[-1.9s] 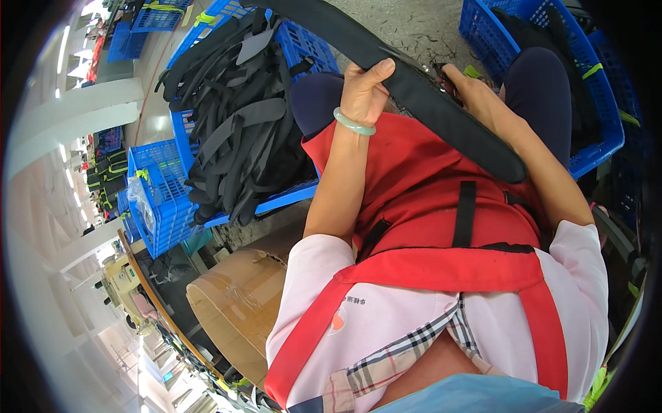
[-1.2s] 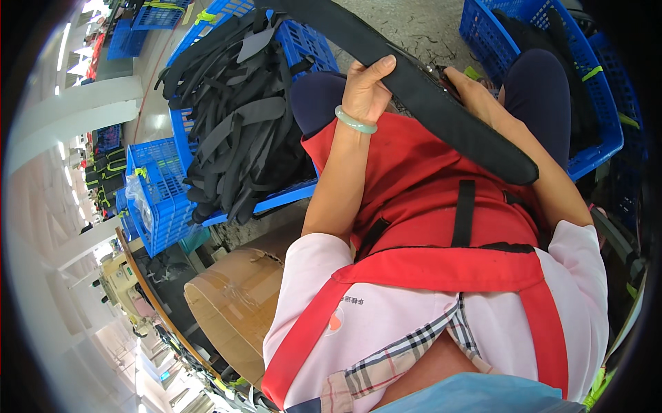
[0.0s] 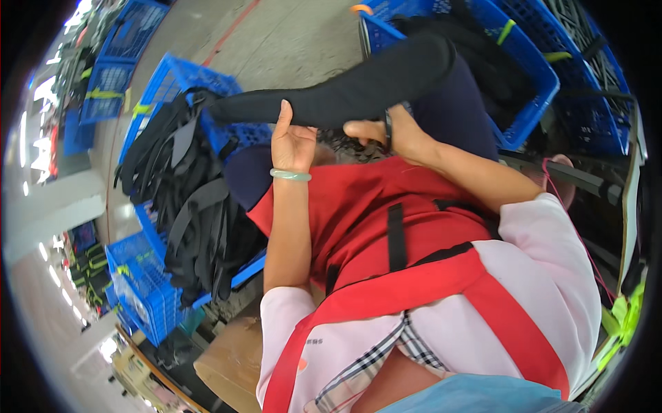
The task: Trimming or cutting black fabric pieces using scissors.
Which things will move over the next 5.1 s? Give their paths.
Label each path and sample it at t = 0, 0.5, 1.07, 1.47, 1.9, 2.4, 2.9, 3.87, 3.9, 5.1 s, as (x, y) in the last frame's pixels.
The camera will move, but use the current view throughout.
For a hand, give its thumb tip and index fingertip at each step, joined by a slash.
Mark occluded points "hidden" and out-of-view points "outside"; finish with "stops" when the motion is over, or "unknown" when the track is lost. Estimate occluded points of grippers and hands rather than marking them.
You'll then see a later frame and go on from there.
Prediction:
black-handled scissors: (389, 126) (432, 73) (456, 44) (376, 2) (334, 44) (318, 76) (326, 107) (325, 104) (325, 105) (311, 110)
black padded fabric strap: hidden hidden hidden hidden (102, 182) (171, 114) (228, 120) (243, 102) (243, 102) (244, 116)
left hand: (286, 100)/(294, 92) (364, 100)/(368, 90) (272, 132)/(272, 122) (197, 156)/(162, 161) (74, 206)/(86, 209) (81, 151)/(81, 124) (182, 134)/(184, 121) (304, 120)/(297, 110) (302, 119)/(294, 110) (270, 117)/(261, 112)

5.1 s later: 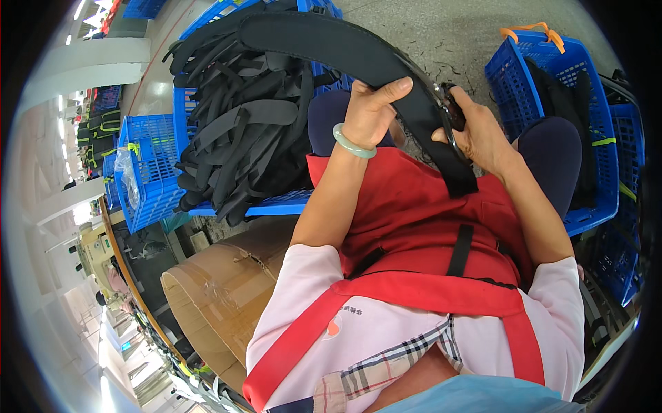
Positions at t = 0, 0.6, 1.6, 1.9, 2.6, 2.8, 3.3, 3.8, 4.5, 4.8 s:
black-handled scissors: (443, 101) (473, 78) (583, 96) (573, 119) (554, 111) (539, 111) (481, 115) (490, 140) (480, 150) (475, 151)
black padded fabric strap: (374, 62) (396, 45) (499, 111) (446, 82) (395, 72) (384, 66) (368, 66) (356, 69) (371, 75) (374, 77)
left hand: (406, 82)/(400, 71) (439, 96)/(437, 86) (421, 80)/(431, 77) (404, 72)/(407, 60) (395, 76)/(389, 67) (399, 70)/(388, 59) (422, 91)/(416, 74) (400, 101)/(389, 84) (405, 115)/(404, 92) (407, 117)/(406, 93)
right hand: (431, 130)/(450, 107) (454, 100)/(463, 94) (544, 87)/(553, 87) (551, 101)/(551, 89) (525, 109)/(527, 104) (506, 109)/(506, 102) (442, 114)/(436, 108) (479, 180)/(492, 143) (470, 188)/(488, 159) (464, 192)/(487, 158)

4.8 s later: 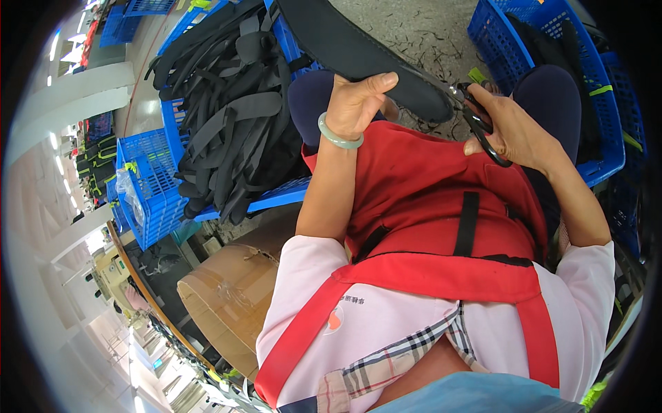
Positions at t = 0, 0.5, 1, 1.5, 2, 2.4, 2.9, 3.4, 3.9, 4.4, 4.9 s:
black-handled scissors: (465, 105) (463, 97) (444, 89) (442, 87) (433, 83) (437, 86) (441, 83) (438, 81) (436, 74) (440, 82) (443, 76)
black padded fabric strap: (343, 47) (338, 47) (333, 43) (338, 44) (345, 43) (349, 46) (356, 44) (352, 44) (357, 44) (359, 45) (368, 48)
left hand: (387, 82)/(380, 57) (383, 78)/(374, 54) (386, 68)/(376, 53) (384, 68)/(375, 54) (381, 61)/(371, 49) (378, 60)/(370, 47) (377, 60)/(374, 45) (382, 57)/(370, 44) (380, 57)/(373, 42) (387, 58)/(376, 45) (364, 45)/(375, 37)
right hand: (461, 150)/(480, 112) (458, 118)/(476, 105) (444, 122)/(456, 91) (446, 111)/(452, 91) (440, 104)/(444, 84) (440, 109)/(446, 85) (444, 103)/(455, 89) (440, 101)/(448, 83) (441, 98)/(450, 81) (443, 101)/(448, 82) (444, 98)/(455, 83)

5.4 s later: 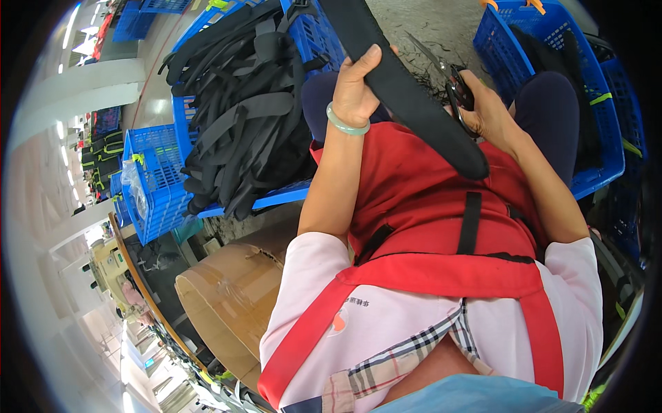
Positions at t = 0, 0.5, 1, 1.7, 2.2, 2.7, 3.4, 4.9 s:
black-handled scissors: (451, 78) (444, 87) (443, 85) (444, 86) (447, 87) (478, 58) hidden (459, 55)
black padded fabric strap: (379, 62) (398, 74) (403, 78) (408, 86) (417, 91) (459, 92) hidden hidden
left hand: (373, 50)/(382, 43) (396, 69)/(392, 57) (402, 73)/(395, 60) (397, 70)/(391, 58) (400, 72)/(396, 59) (414, 58)/(429, 55) (416, 72)/(418, 61) (378, 78)/(368, 80)
right hand: (448, 106)/(456, 85) (443, 115)/(449, 84) (450, 110)/(452, 87) (444, 108)/(448, 85) (440, 108)/(446, 92) (473, 74)/(475, 67) (563, 88)/(556, 86) (454, 66)/(449, 74)

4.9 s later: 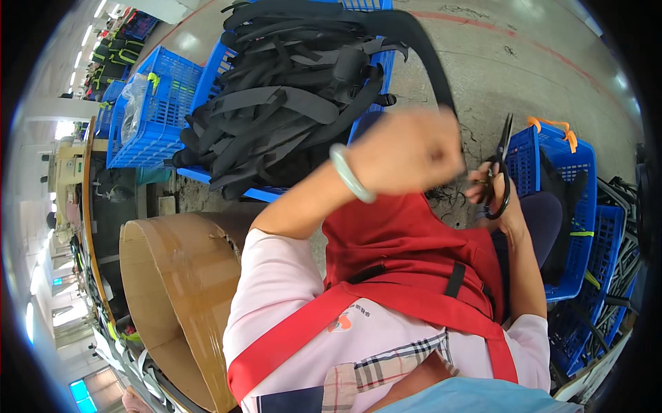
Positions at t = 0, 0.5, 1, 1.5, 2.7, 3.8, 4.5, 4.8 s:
black-handled scissors: (501, 163) (497, 170) (509, 167) (488, 158) (482, 164) (489, 166) (495, 165) (518, 153)
black padded fabric strap: (434, 72) (472, 106) (469, 100) (448, 98) (452, 105) (462, 114) (466, 118) (470, 102)
left hand: (448, 155)/(442, 152) (475, 163)/(481, 146) (482, 160)/(484, 151) (458, 108)/(457, 99) (469, 134)/(468, 123) (475, 141)/(476, 131) (477, 135)/(479, 124) (486, 134)/(487, 120)
right hand: (493, 169)/(483, 172) (479, 186)/(476, 170) (484, 180)/(487, 180) (471, 190)/(481, 170) (467, 182)/(481, 172) (475, 179)/(485, 173) (477, 183)/(489, 168) (496, 167)/(509, 161)

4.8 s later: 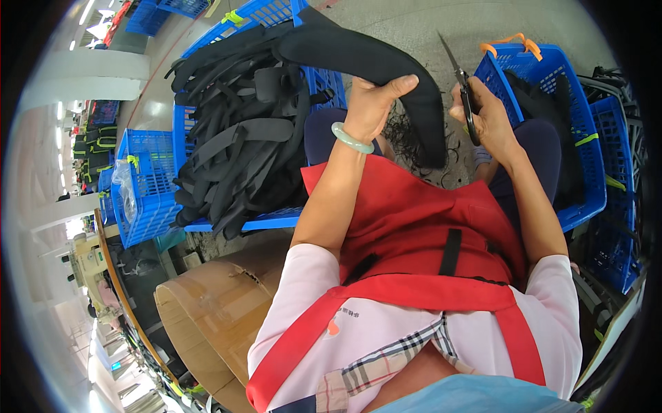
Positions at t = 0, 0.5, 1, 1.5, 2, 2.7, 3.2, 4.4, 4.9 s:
black-handled scissors: (463, 85) (472, 92) (474, 116) (472, 126) (481, 133) (497, 144) (504, 145) (506, 138) (498, 115)
black padded fabric strap: (381, 62) (437, 145) (419, 143) (424, 146) (427, 152) (437, 167) (442, 175) (446, 191) (461, 154)
left hand: (413, 83)/(407, 70) (445, 124)/(443, 107) (424, 105)/(427, 98) (432, 112)/(431, 103) (439, 121)/(441, 111) (460, 146)/(461, 136) (467, 159)/(470, 147) (477, 188)/(484, 170) (457, 138)/(457, 124)
right hand: (445, 110)/(460, 97) (445, 101)/(453, 100) (464, 149)/(480, 119) (465, 162)/(486, 135) (476, 165)/(493, 145) (496, 177)/(510, 160) (505, 180)/(521, 153) (523, 158)/(519, 115) (489, 127)/(496, 115)

